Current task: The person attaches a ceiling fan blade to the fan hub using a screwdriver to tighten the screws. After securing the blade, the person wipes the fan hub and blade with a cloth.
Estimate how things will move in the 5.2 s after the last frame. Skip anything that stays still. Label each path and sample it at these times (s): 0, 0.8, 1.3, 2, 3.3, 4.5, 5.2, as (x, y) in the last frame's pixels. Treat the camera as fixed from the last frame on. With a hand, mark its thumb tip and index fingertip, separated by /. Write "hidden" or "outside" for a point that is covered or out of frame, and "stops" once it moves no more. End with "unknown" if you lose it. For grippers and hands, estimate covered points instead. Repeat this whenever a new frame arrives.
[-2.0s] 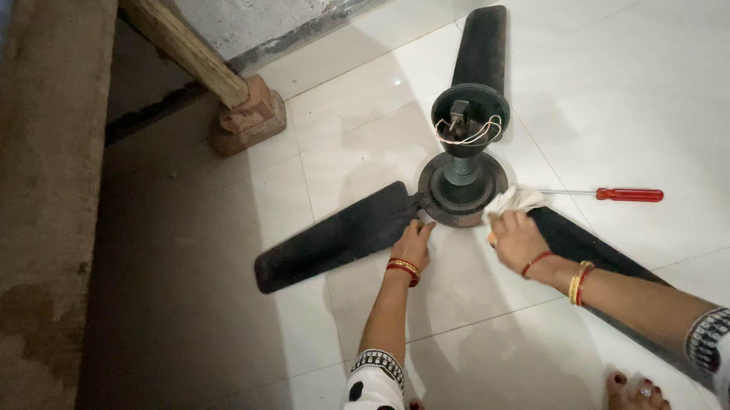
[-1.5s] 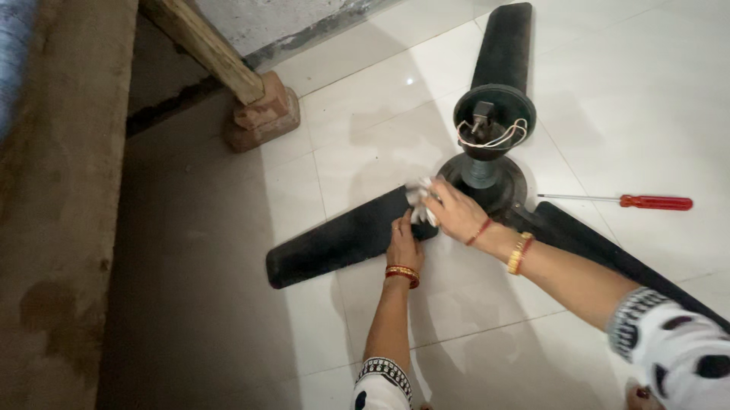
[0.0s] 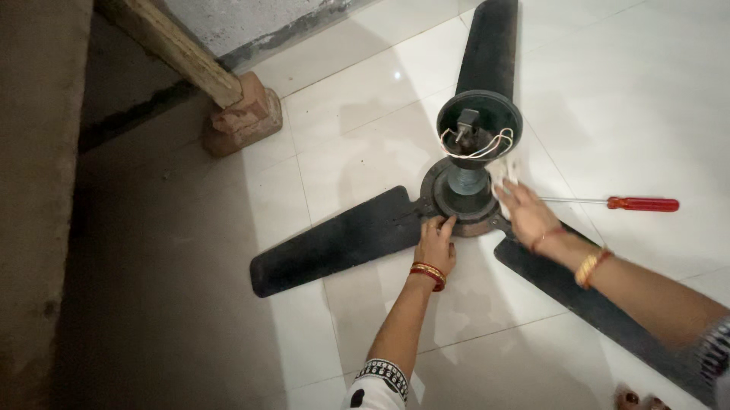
white patterned cloth: (502, 178) (494, 207) (474, 262) (429, 210) (495, 211) (410, 203) (501, 196)
left hand: (449, 246)/(454, 217) (481, 236)/(475, 221) (457, 271)/(457, 267) (424, 235)/(423, 223) (473, 257)/(477, 244) (414, 234)/(415, 224) (484, 230)/(496, 222)
right hand: (518, 215)/(497, 188) (514, 200)/(505, 188) (492, 261)/(476, 259) (448, 234)/(447, 225) (506, 231)/(495, 217) (426, 213)/(425, 198) (526, 185)/(514, 177)

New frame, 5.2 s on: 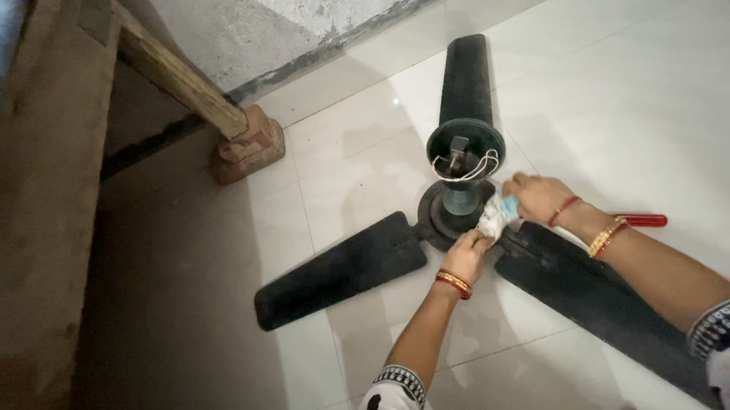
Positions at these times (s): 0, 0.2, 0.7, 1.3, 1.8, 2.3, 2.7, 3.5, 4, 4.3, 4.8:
white patterned cloth: (496, 215) (490, 209) (487, 246) (459, 207) (467, 236) (459, 254) (417, 230) (518, 227) (490, 262) (496, 250) (593, 176)
left hand: (481, 248)/(492, 240) (476, 237)/(487, 225) (464, 266)/(471, 256) (431, 210)/(440, 202) (447, 244)/(448, 235) (449, 254)/(451, 247) (395, 234)/(395, 221) (432, 264)/(438, 254) (432, 265)/(439, 255) (421, 269)/(428, 259) (417, 276)/(422, 266)
right hand: (520, 204)/(508, 196) (492, 182)/(485, 176) (503, 266)/(491, 229) (487, 218)/(475, 205) (489, 238)/(476, 228) (477, 279)/(465, 264) (437, 244)/(427, 231) (555, 217)/(530, 212) (472, 314)/(460, 313) (473, 282)/(450, 279) (545, 178)/(533, 176)

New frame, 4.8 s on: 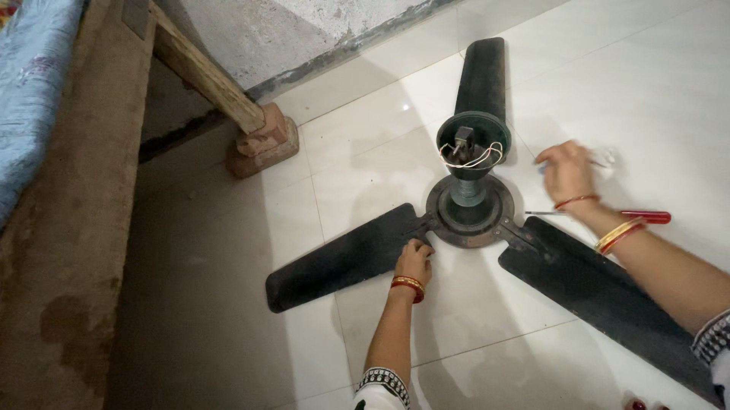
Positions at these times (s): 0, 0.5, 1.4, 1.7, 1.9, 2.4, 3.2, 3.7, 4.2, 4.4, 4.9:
white patterned cloth: (598, 165) (442, 287) (438, 230) (481, 239) (503, 206) (505, 176) (468, 293) (532, 182) (465, 310) (448, 279) (430, 203)
left hand: (427, 263)/(432, 253) (448, 263)/(450, 249) (419, 254)/(421, 239) (420, 255)/(422, 242) (422, 256)/(425, 244) (428, 252)/(433, 241) (461, 247)/(465, 240) (441, 258)/(441, 250) (452, 261)/(459, 270) (440, 248)/(447, 251) (430, 216)/(436, 193)
right hand: (552, 168)/(540, 166) (432, 271)/(425, 273) (449, 240)/(448, 235) (504, 239)/(486, 235) (524, 196)/(511, 193) (503, 192)/(497, 181) (483, 281)/(471, 277) (547, 197)/(534, 190) (457, 292)/(447, 294) (459, 261)/(449, 253) (485, 248)/(475, 234)

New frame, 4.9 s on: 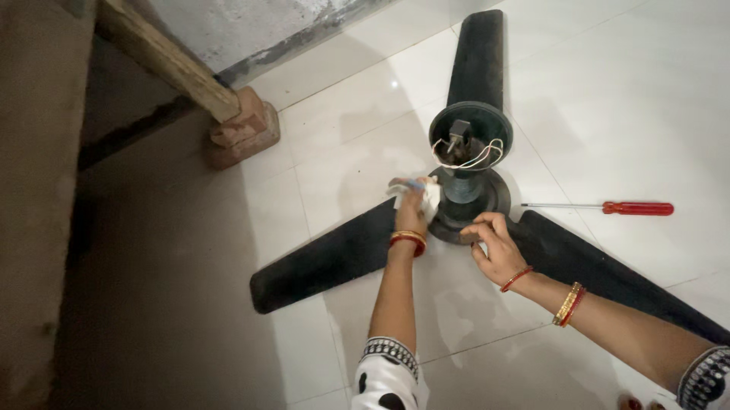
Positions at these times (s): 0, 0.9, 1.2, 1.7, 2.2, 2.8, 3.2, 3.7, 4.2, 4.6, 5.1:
white patterned cloth: (417, 195) (428, 212) (450, 245) (459, 214) (484, 205) (483, 221) (469, 255) (479, 220) (478, 223) (474, 228) (459, 247)
left hand: (418, 209)/(424, 184) (439, 243)/(440, 234) (446, 273)/(463, 260) (439, 212)/(428, 184) (465, 232)/(469, 233) (458, 251)/(462, 249) (457, 278)/(461, 274) (464, 243)/(462, 234) (459, 240)/(460, 235) (455, 230)/(455, 232) (434, 245)/(435, 243)
right hand: (476, 246)/(466, 231) (470, 255)/(450, 237) (496, 277)/(464, 248) (495, 210)/(472, 199) (491, 231)/(489, 203) (486, 243)/(480, 231) (486, 273)/(477, 267) (481, 244)/(482, 229) (480, 240)/(482, 234) (479, 239)/(483, 231) (472, 241)/(479, 233)

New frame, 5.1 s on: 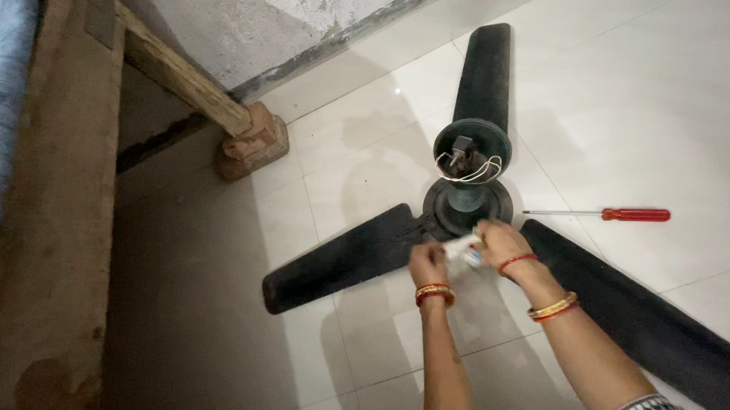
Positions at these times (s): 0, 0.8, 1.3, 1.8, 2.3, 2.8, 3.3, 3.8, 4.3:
white patterned cloth: (462, 252) (487, 249) (489, 223) (497, 222) (494, 231) (502, 219) (495, 222) (494, 228) (431, 249)
left hand: (438, 249)/(438, 248) (486, 258)/(476, 247) (491, 261)/(494, 246) (493, 264)/(500, 245) (503, 263)/(494, 236) (510, 261)/(507, 235) (510, 260)/(504, 233) (486, 262)/(488, 252) (433, 252)/(424, 250)
right hand: (474, 246)/(481, 238) (502, 253)/(495, 243) (493, 222)/(492, 204) (504, 205)/(504, 193) (510, 222)/(507, 209) (506, 195)/(492, 183) (502, 192)/(495, 179) (492, 241)/(490, 220) (458, 261)/(452, 246)

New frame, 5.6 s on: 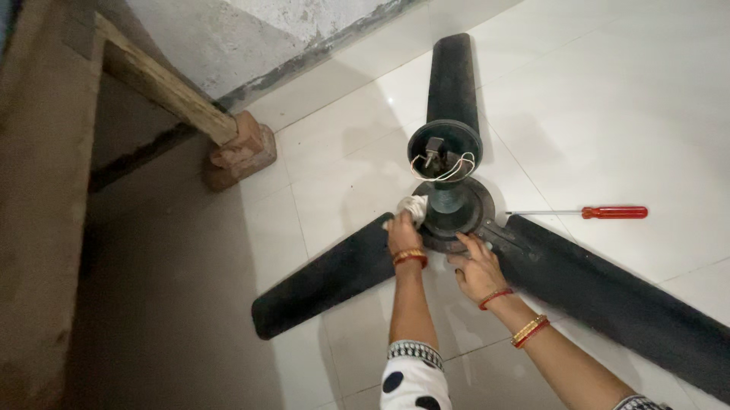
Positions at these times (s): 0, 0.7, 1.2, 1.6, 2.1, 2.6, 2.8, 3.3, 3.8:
white patterned cloth: (412, 210) (466, 248) (473, 236) (459, 245) (474, 221) (464, 234) (450, 252) (400, 229) (420, 235)
left hand: (409, 230)/(408, 214) (476, 259)/(469, 250) (468, 254)/(473, 233) (483, 265)/(482, 252) (480, 254)/(472, 228) (477, 262)/(476, 257) (466, 273)/(461, 273) (408, 254)/(396, 239) (433, 264)/(422, 249)
right hand: (461, 273)/(451, 262) (485, 251)/(479, 237) (517, 220)/(508, 196) (490, 260)/(483, 242) (501, 222)/(491, 194) (482, 256)/(467, 235) (465, 275)/(450, 259) (411, 244)/(407, 222) (428, 251)/(428, 245)

